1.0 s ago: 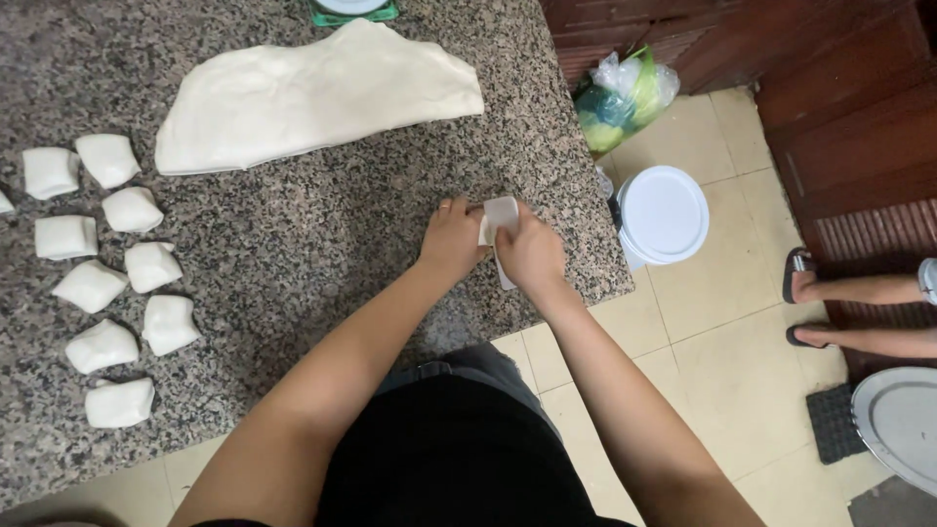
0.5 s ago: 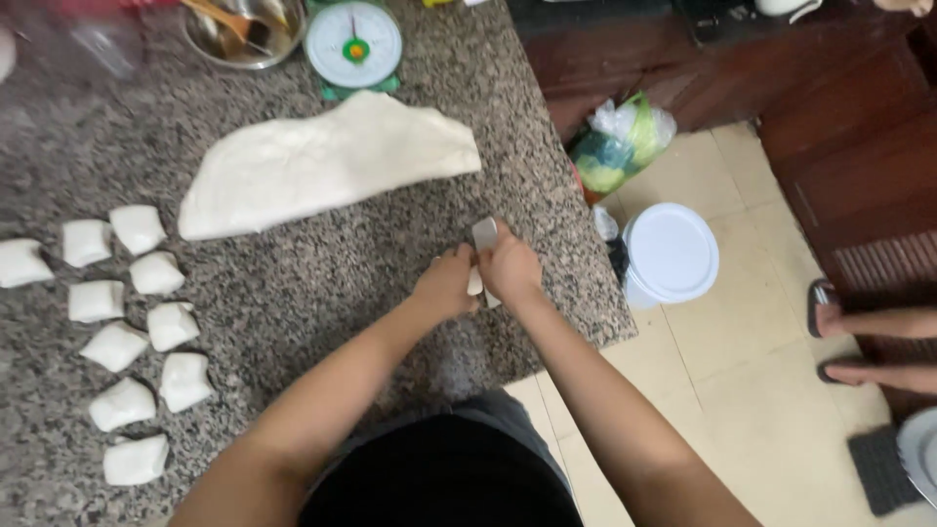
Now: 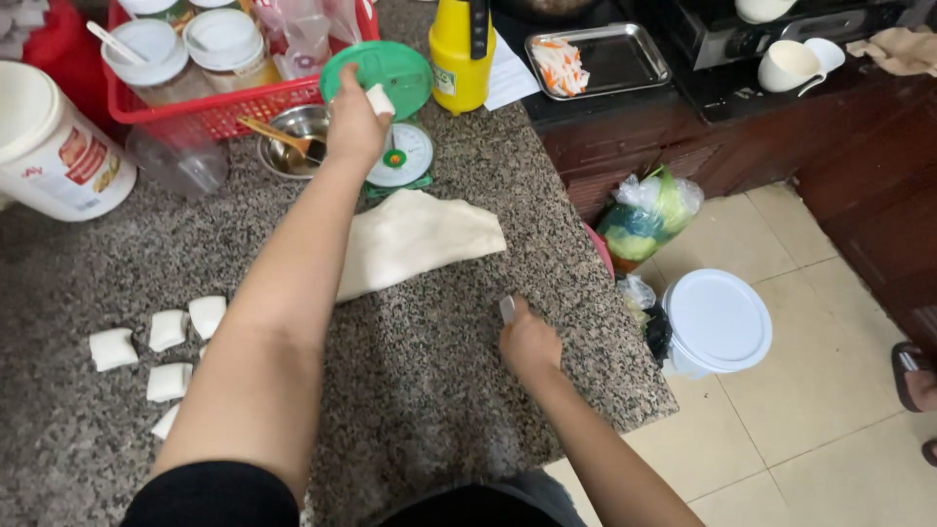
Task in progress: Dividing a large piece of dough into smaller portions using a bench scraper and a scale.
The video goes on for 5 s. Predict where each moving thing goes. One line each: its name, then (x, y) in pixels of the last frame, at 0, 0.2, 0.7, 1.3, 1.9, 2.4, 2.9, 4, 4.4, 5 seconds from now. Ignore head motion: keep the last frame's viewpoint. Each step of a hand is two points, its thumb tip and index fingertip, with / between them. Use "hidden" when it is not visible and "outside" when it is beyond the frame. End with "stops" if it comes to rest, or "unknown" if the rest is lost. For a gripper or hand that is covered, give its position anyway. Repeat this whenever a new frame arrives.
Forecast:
white plastic bench scraper: (508, 312) (509, 311) (509, 313) (511, 330) (521, 336) (550, 409) (566, 379) (505, 278) (552, 267) (598, 278)
square dough portion: (379, 101) (380, 105) (383, 107) (364, 215) (115, 407) (125, 414) stops
small dough scrap: (506, 361) (506, 361) (506, 361) (506, 361) (506, 361) (506, 361) (506, 361) (481, 331) (497, 249) hidden
left hand: (383, 120)/(350, 65) (390, 120)/(353, 67) (394, 113)/(352, 66) (382, 232)/(356, 190) (132, 419)/(115, 412) (245, 426)/(259, 414) (416, 414)/(431, 396) (471, 344)/(464, 340) (470, 240)/(475, 255) (518, 262)/(519, 222)
right hand: (516, 328)/(519, 307) (515, 329)/(518, 309) (515, 331)/(520, 309) (509, 330)/(520, 324) (513, 337)/(530, 321) (554, 399)/(578, 390) (572, 368)/(592, 361) (517, 261)/(529, 265) (568, 255)/(569, 255) (616, 265)/(617, 264)

